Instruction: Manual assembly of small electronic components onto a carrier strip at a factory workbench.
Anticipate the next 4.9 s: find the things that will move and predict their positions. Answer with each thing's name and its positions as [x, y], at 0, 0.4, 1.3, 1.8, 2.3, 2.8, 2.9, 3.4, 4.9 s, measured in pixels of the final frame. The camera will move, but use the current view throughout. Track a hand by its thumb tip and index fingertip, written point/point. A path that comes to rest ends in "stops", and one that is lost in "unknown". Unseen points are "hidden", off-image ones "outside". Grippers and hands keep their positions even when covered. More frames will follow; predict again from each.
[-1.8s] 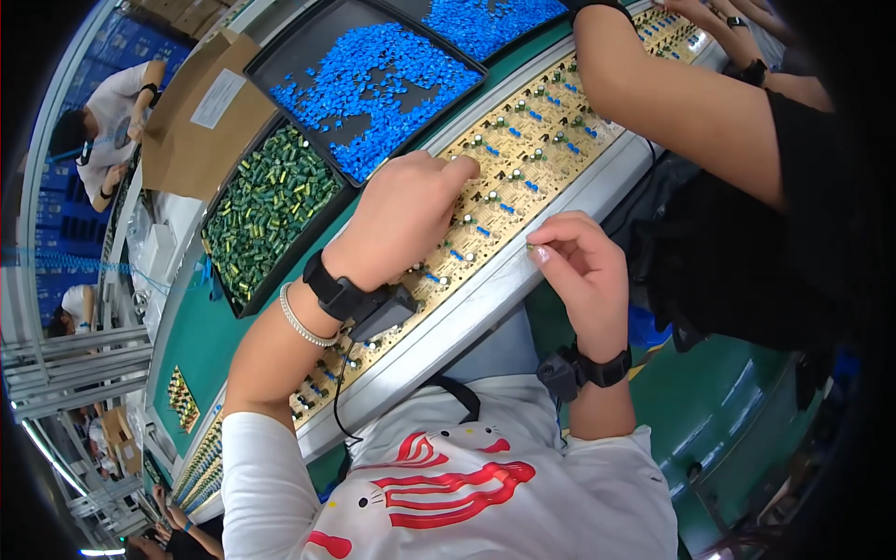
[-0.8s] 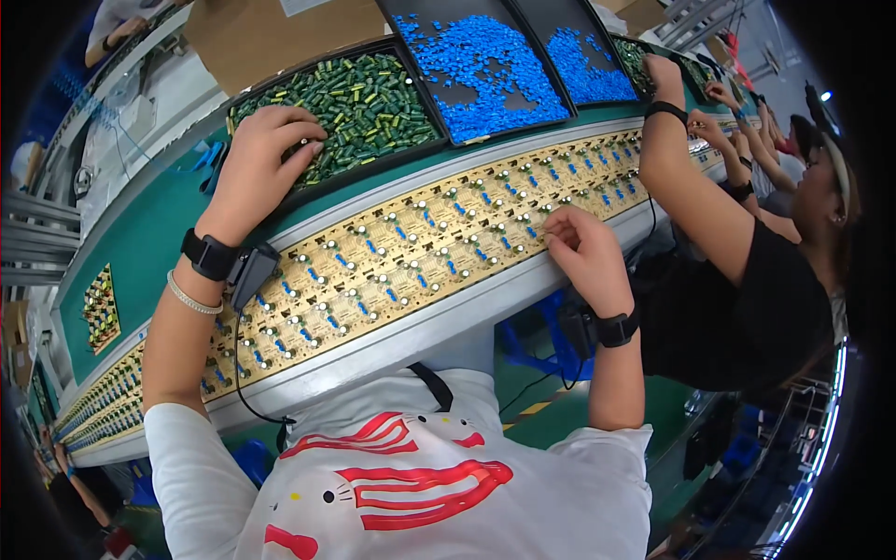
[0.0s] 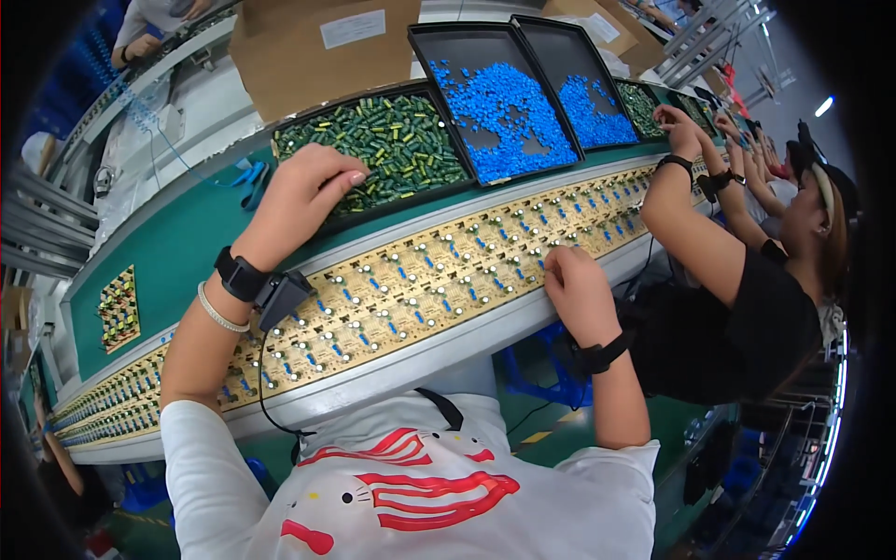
small green capacitor: [365, 174] [380, 206] [538, 225] hidden hidden hidden hidden hidden hidden
small green capacitor: hidden hidden [592, 297] [591, 307] [574, 297] [576, 284] [577, 280] [558, 263] hidden
left hand: [355, 177]/[359, 171] [365, 209]/[377, 196] [532, 224]/[538, 221] [525, 226]/[540, 225] [528, 232]/[532, 232] [485, 197]/[498, 185] [427, 176]/[435, 159] [341, 170]/[344, 156] [375, 221]/[382, 207]
right hand: [550, 273]/[552, 260] [427, 178]/[436, 167] [590, 303]/[588, 301] [590, 309]/[589, 311] [570, 303]/[569, 297] [572, 293]/[574, 275] [576, 289]/[577, 270] [568, 275]/[563, 258] [480, 187]/[478, 167]

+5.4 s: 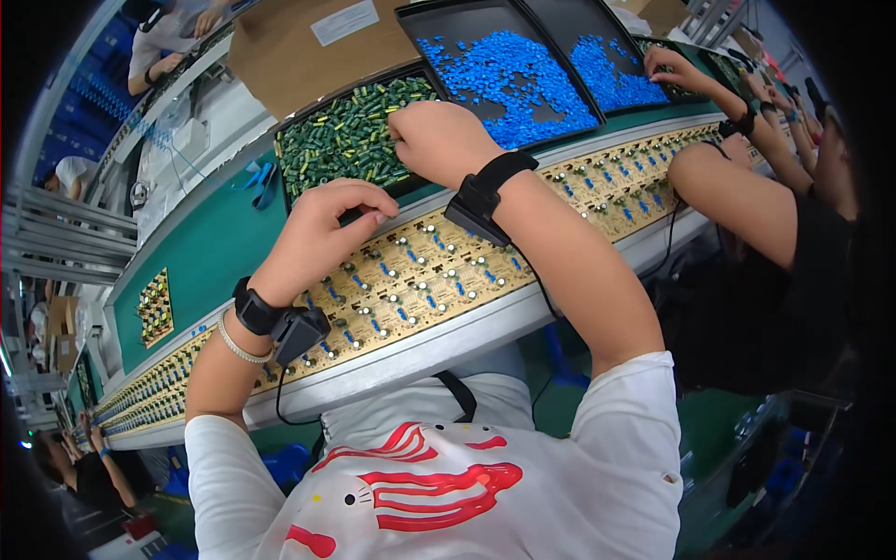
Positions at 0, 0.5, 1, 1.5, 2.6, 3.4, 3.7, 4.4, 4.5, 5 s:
small green capacitor: [388, 217] [515, 201] hidden hidden hidden hidden hidden hidden hidden hidden
small green capacitor: hidden [668, 218] hidden hidden [603, 250] [600, 238] [597, 239] hidden hidden hidden
left hand: [379, 218]/[389, 210] [504, 203]/[520, 195] [568, 198]/[580, 198] [567, 199]/[582, 199] [365, 160]/[362, 134] [337, 170]/[333, 167] [341, 169]/[335, 165] [346, 205]/[351, 202] [335, 220]/[343, 216] [323, 237]/[335, 231]
right hand: [409, 143]/[408, 138] [649, 185]/[620, 195] [628, 244]/[610, 241] [614, 230]/[614, 223] [611, 255]/[607, 247] [606, 243]/[603, 234] [604, 242]/[605, 236] [479, 153]/[473, 134] [442, 147]/[436, 133] [427, 140]/[425, 134]

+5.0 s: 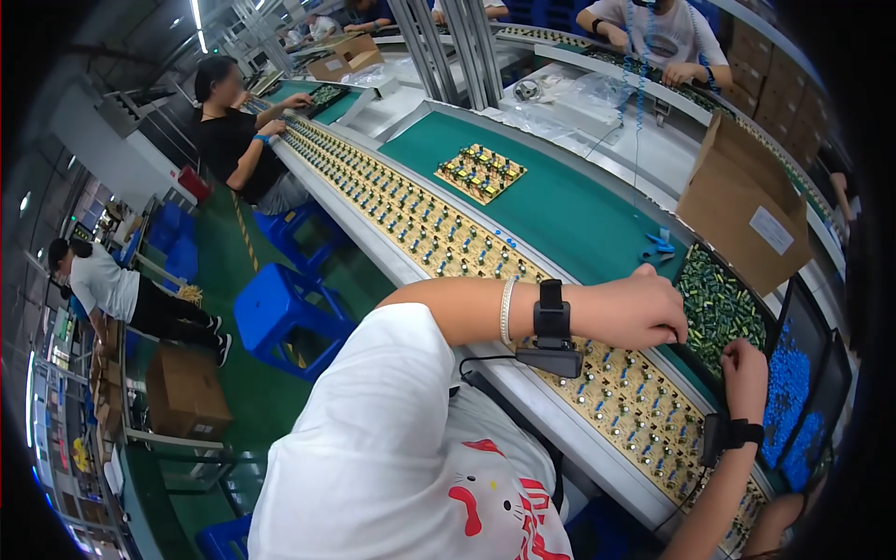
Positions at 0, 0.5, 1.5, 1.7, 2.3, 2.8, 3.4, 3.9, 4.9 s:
small green capacitor: hidden [712, 376] [723, 480] [722, 487] hidden hidden hidden hidden hidden
small green capacitor: hidden [752, 486] [668, 537] [663, 537] [669, 536] [675, 545] [697, 523] [698, 523] hidden
left hand: [669, 344]/[673, 349] [706, 375]/[711, 374] [724, 475]/[724, 475] [722, 486]/[723, 489] [718, 484]/[720, 482] [715, 487]/[724, 485] [704, 332]/[716, 324] [709, 335]/[713, 332] [755, 409]/[755, 404]
right hand: [728, 360]/[732, 356] [745, 485]/[750, 480] [666, 534]/[675, 532] [661, 534]/[670, 533] [664, 536]/[673, 533] [675, 544]/[678, 541] [695, 530]/[701, 522] [695, 530]/[704, 520] [696, 527]/[713, 508]

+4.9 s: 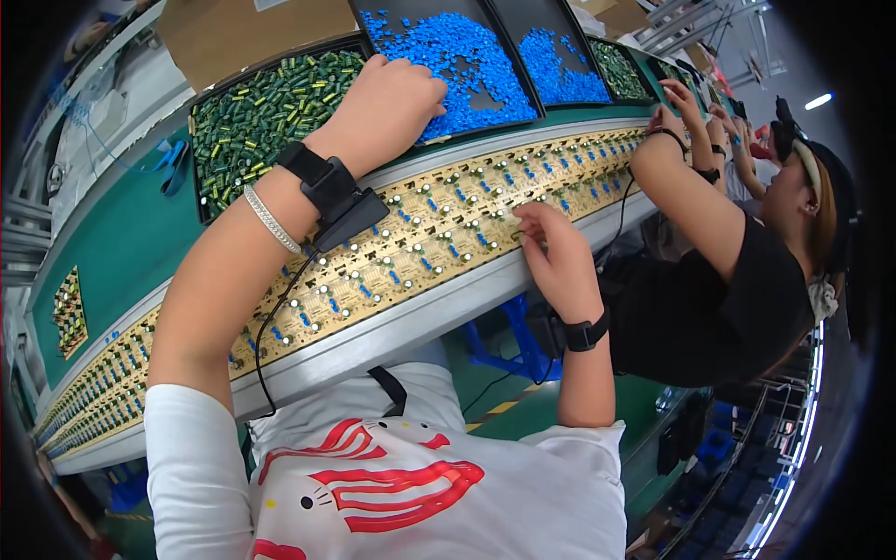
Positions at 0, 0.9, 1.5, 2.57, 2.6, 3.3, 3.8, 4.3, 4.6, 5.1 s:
small blue disc component: hidden [500, 106] hidden hidden hidden [471, 92] [471, 98] [479, 102] [484, 149] [490, 228]
left hand: [431, 110]/[425, 108] [439, 104]/[441, 101] [480, 225]/[488, 222] [471, 223]/[478, 224] [470, 223]/[478, 225] [469, 222]/[476, 224] [465, 223]/[473, 225] [470, 232]/[478, 232] [424, 192]/[456, 183] [255, 141]/[257, 130]
right hand: [529, 239]/[520, 211] [506, 114]/[511, 101] [456, 106]/[457, 105] [475, 91]/[469, 88] [475, 92]/[469, 90] [474, 95]/[474, 88] [476, 100]/[476, 94] [479, 104]/[480, 98] [513, 142]/[505, 129] [505, 236]/[492, 225]

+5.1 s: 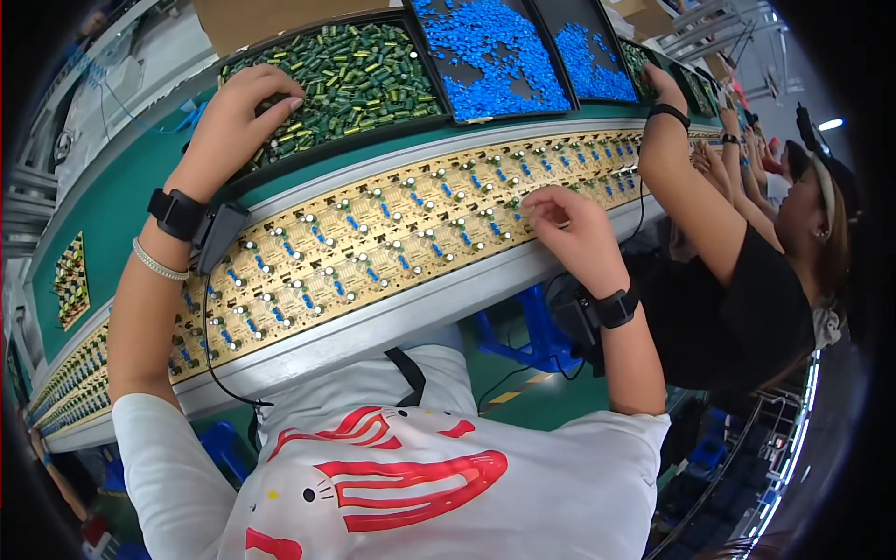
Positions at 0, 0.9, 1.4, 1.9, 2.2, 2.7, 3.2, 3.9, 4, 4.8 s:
small green capacitor: hidden hidden [343, 140] [381, 210] [388, 204] [499, 177] hidden hidden hidden hidden
small green capacitor: hidden hidden hidden hidden hidden hidden [588, 261] [592, 243] [602, 243] [545, 220]
left hand: [290, 104]/[292, 94] [289, 108]/[291, 101] [325, 140]/[337, 132] [363, 217]/[383, 201] [375, 204]/[388, 195] [490, 179]/[500, 171] [509, 172]/[519, 170] [476, 138]/[492, 122] [418, 105]/[426, 85] [287, 107]/[299, 97]
right hand: [536, 220]/[525, 208] [535, 221]/[531, 210] [526, 219]/[528, 208] [385, 102]/[383, 87] [389, 84]/[386, 76] [603, 243]/[586, 243] [583, 256]/[570, 251] [587, 243]/[584, 227] [597, 241]/[586, 229] [550, 225]/[548, 214]

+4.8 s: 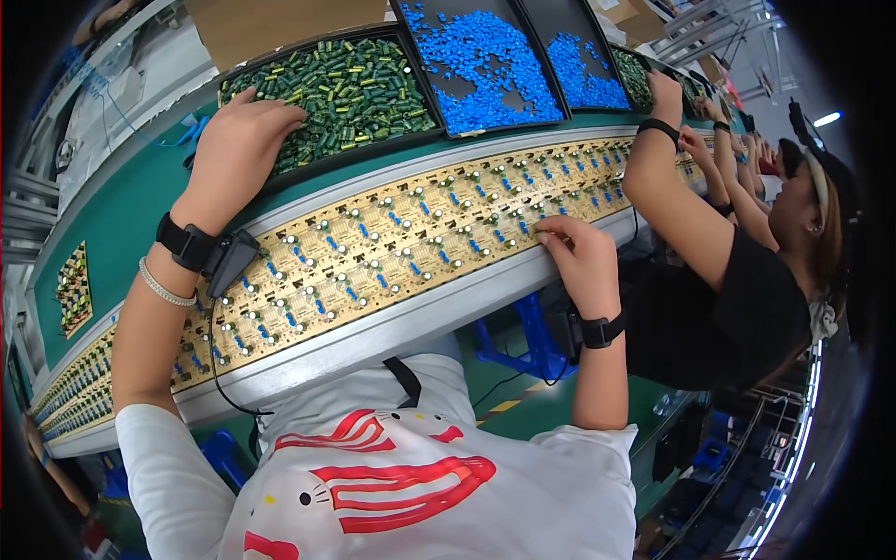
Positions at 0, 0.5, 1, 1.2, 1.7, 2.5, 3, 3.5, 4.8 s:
small green capacitor: hidden hidden hidden hidden hidden [341, 148] [464, 176] hidden hidden
small green capacitor: hidden hidden hidden hidden hidden [540, 168] [532, 270] [546, 285] [546, 256]
left hand: [284, 123]/[296, 112] [295, 130]/[299, 119] [312, 138]/[316, 130] [300, 146]/[300, 142] [245, 159]/[254, 155] [335, 148]/[352, 138] [460, 169]/[451, 171] [511, 190]/[509, 184] [388, 86]/[394, 56]
right hand: [543, 236]/[542, 225] [537, 236]/[537, 225] [558, 232]/[554, 214] [504, 154]/[495, 136] [379, 109]/[372, 97] [530, 176]/[516, 196] [528, 275]/[519, 274] [545, 286]/[535, 288] [541, 263]/[546, 245]

